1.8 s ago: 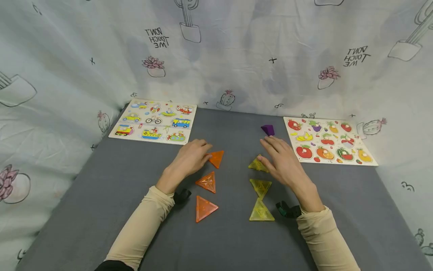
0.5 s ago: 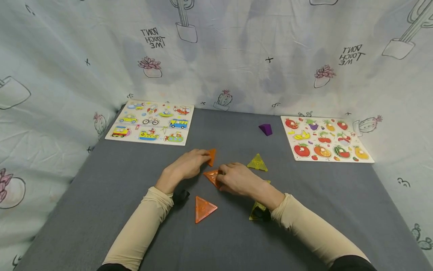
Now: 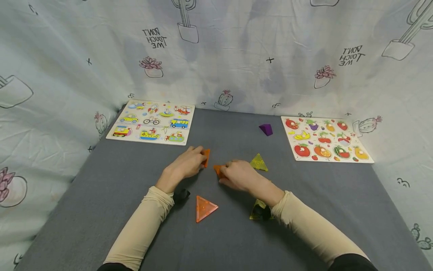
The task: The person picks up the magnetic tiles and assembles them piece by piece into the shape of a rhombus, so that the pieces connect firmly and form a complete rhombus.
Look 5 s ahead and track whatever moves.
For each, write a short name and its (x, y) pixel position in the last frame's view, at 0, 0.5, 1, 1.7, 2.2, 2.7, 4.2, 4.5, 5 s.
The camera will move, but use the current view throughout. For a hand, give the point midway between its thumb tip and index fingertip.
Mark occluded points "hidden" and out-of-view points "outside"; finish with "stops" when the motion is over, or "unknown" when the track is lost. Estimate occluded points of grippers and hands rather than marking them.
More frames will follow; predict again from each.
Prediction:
orange triangular magnetic tile: (206, 157) (208, 160) (209, 161) (209, 161) (212, 164) stops
orange triangular magnetic tile: (219, 171) (220, 160) (228, 164) (222, 163) stops
orange triangular magnetic tile: (204, 208) (204, 208) (204, 208) (204, 208) (204, 208) (204, 208) (203, 202) (202, 202) (195, 181)
left hand: (201, 166) (203, 167) (205, 167) (202, 166) (204, 168) (208, 169) (197, 205) (197, 204) (189, 184)
right hand: (221, 180) (217, 163) (224, 157) (218, 166) (214, 163) stops

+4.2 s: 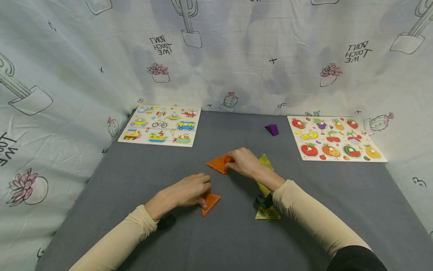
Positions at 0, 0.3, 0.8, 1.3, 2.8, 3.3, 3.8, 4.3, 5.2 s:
orange triangular magnetic tile: (209, 202) (208, 202) (201, 181) (194, 159) (211, 158) (212, 159) (211, 158) (211, 159) (213, 162)
left hand: (203, 204) (203, 204) (195, 184) (188, 164) (205, 162) (206, 163) (205, 163) (207, 164) (210, 166)

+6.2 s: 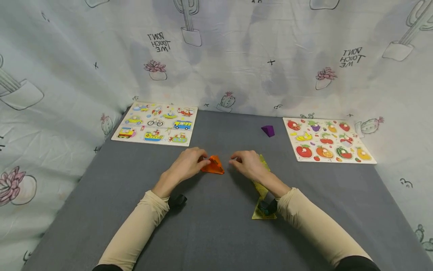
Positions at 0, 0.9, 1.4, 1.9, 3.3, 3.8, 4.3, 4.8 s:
yellow triangular magnetic tile: (262, 161) (261, 163) (258, 162) (266, 159) (271, 158) (275, 156) (276, 159) (275, 162)
yellow triangular magnetic tile: (261, 189) (261, 189) (266, 186) (264, 180) (262, 176) stops
left hand: (207, 161) (255, 179) (258, 186) (255, 181) (249, 179) stops
right hand: (228, 162) (259, 158) (261, 163) (270, 162) (274, 161) (278, 159) (280, 163) (278, 166)

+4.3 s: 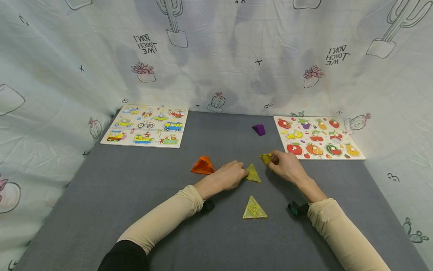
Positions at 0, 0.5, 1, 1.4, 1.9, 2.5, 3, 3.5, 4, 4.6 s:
yellow triangular magnetic tile: (266, 158) (265, 160) (263, 162) (263, 162) (262, 163) (259, 164) (259, 164) (261, 163) (263, 162) (265, 162)
left hand: (243, 177) (243, 178) (243, 178) (243, 178) (243, 177) (243, 178) (244, 181) (249, 203) (250, 217) (243, 209)
right hand: (270, 162) (268, 165) (266, 166) (266, 166) (264, 167) (261, 168) (261, 171) (264, 169) (267, 168) (269, 168)

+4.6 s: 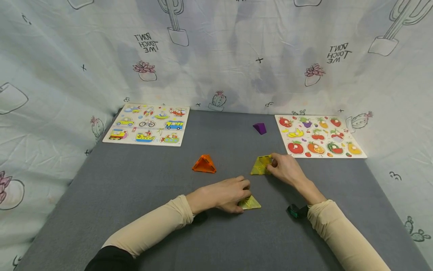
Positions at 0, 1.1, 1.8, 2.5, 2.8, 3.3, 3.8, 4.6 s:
yellow triangular magnetic tile: (250, 202) (243, 184) (242, 167) (246, 163) (247, 162) (249, 162) (249, 162) (255, 164)
left hand: (244, 207) (240, 187) (239, 175) (243, 171) (244, 170) (247, 169) (247, 169) (250, 171)

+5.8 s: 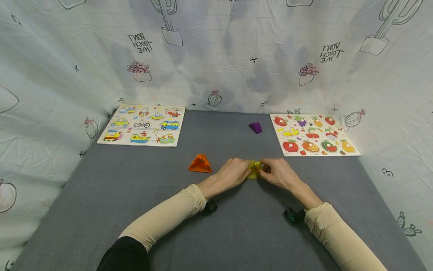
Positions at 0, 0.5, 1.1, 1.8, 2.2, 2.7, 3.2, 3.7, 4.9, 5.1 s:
orange triangular magnetic tile: (200, 166) (200, 166) (201, 167) (203, 168) (203, 167) (203, 171) (207, 175) (208, 175) (212, 175) (215, 176)
orange triangular magnetic tile: (205, 161) (205, 161) (205, 161) (205, 162) (206, 161) (207, 166) (208, 166) (209, 166) (213, 166) (215, 167)
orange triangular magnetic tile: (197, 160) (197, 160) (197, 160) (199, 162) (199, 162) (199, 169) (203, 173) (204, 174) (207, 171) (209, 171)
yellow triangular magnetic tile: (258, 166) (258, 165) (256, 166) (255, 167) (254, 167) (252, 168) (250, 165) (252, 164) (247, 165) (246, 166)
yellow triangular magnetic tile: (252, 173) (252, 173) (250, 173) (251, 173) (250, 173) (250, 174) (251, 174) (251, 173) (246, 175) (244, 175)
yellow triangular magnetic tile: (252, 165) (252, 165) (249, 166) (249, 167) (248, 167) (246, 168) (247, 168) (247, 168) (242, 169) (241, 169)
left hand: (248, 171) (248, 171) (229, 160) (200, 155) (201, 157) (201, 161) (206, 165) (204, 166) (204, 173) (206, 174)
right hand: (258, 169) (258, 169) (254, 165) (251, 166) (252, 165) (252, 166) (253, 168) (257, 162) (251, 172) (249, 173)

